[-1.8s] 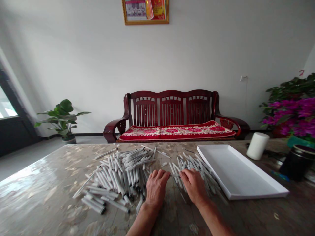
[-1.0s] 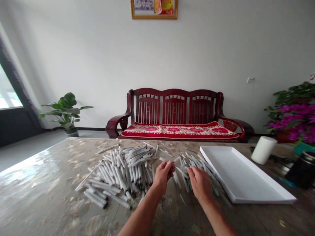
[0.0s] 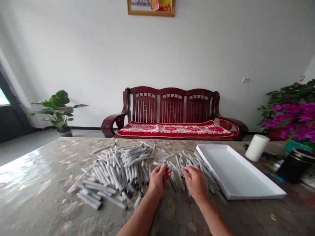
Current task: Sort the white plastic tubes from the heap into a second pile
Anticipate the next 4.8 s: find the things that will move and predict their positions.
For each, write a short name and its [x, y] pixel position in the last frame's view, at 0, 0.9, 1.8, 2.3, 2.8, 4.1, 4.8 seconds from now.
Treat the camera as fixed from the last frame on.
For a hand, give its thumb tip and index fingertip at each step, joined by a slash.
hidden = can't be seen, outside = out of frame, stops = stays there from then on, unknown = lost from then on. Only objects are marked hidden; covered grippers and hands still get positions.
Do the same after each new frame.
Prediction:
left hand: [168, 163]/[166, 168] [168, 163]/[167, 167] [168, 162]/[166, 167] [168, 162]/[166, 167] [171, 163]/[169, 166] [174, 164]/[172, 167] [164, 158]/[166, 163]
right hand: [184, 168]/[182, 170] [184, 168]/[182, 169] [183, 168]/[181, 170] [184, 170]/[181, 170] [184, 169]/[183, 171] [193, 167]/[191, 165] [180, 172]/[178, 176]

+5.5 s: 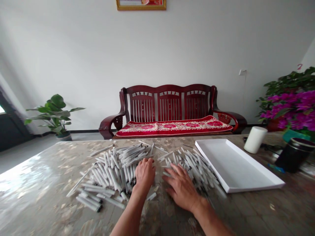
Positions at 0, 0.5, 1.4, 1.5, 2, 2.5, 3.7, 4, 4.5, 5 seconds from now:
white plastic tube: hidden hidden hidden hidden hidden hidden hidden hidden [154, 162] [166, 163]
left hand: [153, 167]/[154, 163] [149, 171]/[151, 166] [156, 164]/[156, 158] [147, 165]/[149, 160] [145, 163]/[147, 159] [144, 164]/[144, 164] [154, 164]/[157, 165] [157, 163]/[157, 166] [153, 167]/[154, 160] [172, 164]/[169, 164]
right hand: [168, 185]/[162, 179] [180, 174]/[174, 168] [181, 169]/[182, 171] [176, 174]/[176, 170] [177, 178]/[171, 175] [180, 176]/[175, 174] [202, 159]/[200, 162] [192, 163]/[193, 172] [166, 184]/[162, 177] [179, 168]/[178, 173]

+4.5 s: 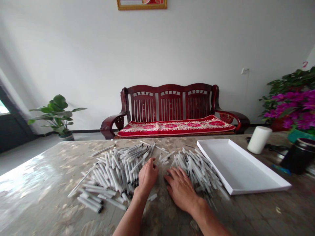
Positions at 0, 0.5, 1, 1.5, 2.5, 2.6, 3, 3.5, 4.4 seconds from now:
white plastic tube: [156, 163] [167, 164] [169, 166] [170, 165] [177, 164] [179, 168] [179, 167] [176, 168] [172, 166]
left hand: [154, 167]/[155, 160] [173, 164]/[170, 164] [171, 162]/[171, 166] [172, 162]/[171, 167] [176, 165]/[175, 168] [176, 170]/[178, 170] [174, 170]/[177, 167] [172, 162]/[173, 164] [170, 162]/[170, 163]
right hand: [167, 185]/[163, 178] [181, 168]/[180, 173] [178, 170]/[179, 180] [178, 170]/[179, 178] [185, 164]/[181, 163] [185, 163]/[182, 167] [187, 162]/[188, 172] [184, 164]/[183, 174] [183, 165]/[181, 172]

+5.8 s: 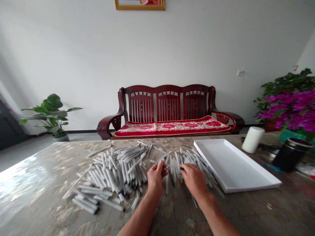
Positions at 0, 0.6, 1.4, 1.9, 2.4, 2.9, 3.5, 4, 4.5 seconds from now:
white plastic tube: [163, 165] [152, 164] hidden hidden hidden hidden hidden hidden hidden
left hand: [164, 160]/[164, 164] [154, 158]/[155, 164] [140, 163]/[142, 158] [149, 161]/[152, 158] [165, 168]/[170, 165] [164, 168]/[169, 165] [164, 167]/[169, 164] [164, 168]/[169, 165] [162, 165]/[166, 164]
right hand: [183, 170]/[179, 168] [192, 162]/[192, 168] [166, 186]/[163, 177] [178, 168]/[176, 168] [184, 162]/[185, 171] [183, 162]/[184, 170] [184, 162]/[182, 164] [183, 163]/[184, 170] [186, 163]/[182, 163]

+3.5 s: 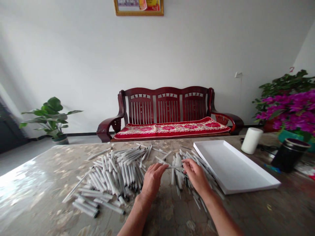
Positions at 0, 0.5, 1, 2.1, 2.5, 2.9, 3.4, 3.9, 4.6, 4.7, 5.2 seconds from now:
white plastic tube: [175, 168] [174, 168] [170, 166] [158, 166] [164, 166] [174, 169] [169, 166] [158, 165] hidden hidden hidden
left hand: [163, 169]/[169, 166] [164, 170]/[169, 167] [162, 167]/[166, 166] [161, 162]/[161, 167] [167, 164]/[167, 166] [171, 173]/[174, 170] [168, 165]/[169, 165] [158, 161]/[160, 164] [161, 168]/[163, 166] [159, 168]/[161, 164] [156, 161]/[162, 157]
right hand: [183, 164]/[181, 166] [183, 164]/[183, 172] [186, 165]/[182, 165] [175, 176]/[172, 177] [176, 171]/[175, 172] [179, 165]/[178, 163] [175, 167]/[174, 167] [177, 171]/[179, 178] [187, 164]/[187, 169] [175, 176]/[172, 173] [176, 179]/[175, 182]

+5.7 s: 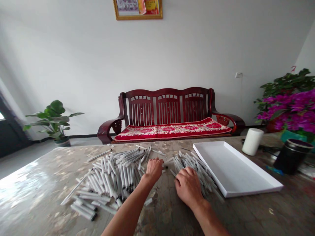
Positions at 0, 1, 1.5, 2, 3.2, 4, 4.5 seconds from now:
white plastic tube: hidden hidden hidden [169, 171] [162, 168] stops
left hand: [161, 167]/[164, 165] [149, 162]/[151, 160] [144, 162]/[147, 163] [159, 179]/[163, 175] [165, 166]/[164, 170] stops
right hand: [177, 177]/[177, 182] [166, 187]/[163, 181] [172, 181]/[169, 182] [184, 164]/[181, 169] [179, 169]/[177, 173] [178, 169]/[175, 167] [179, 168]/[177, 173]

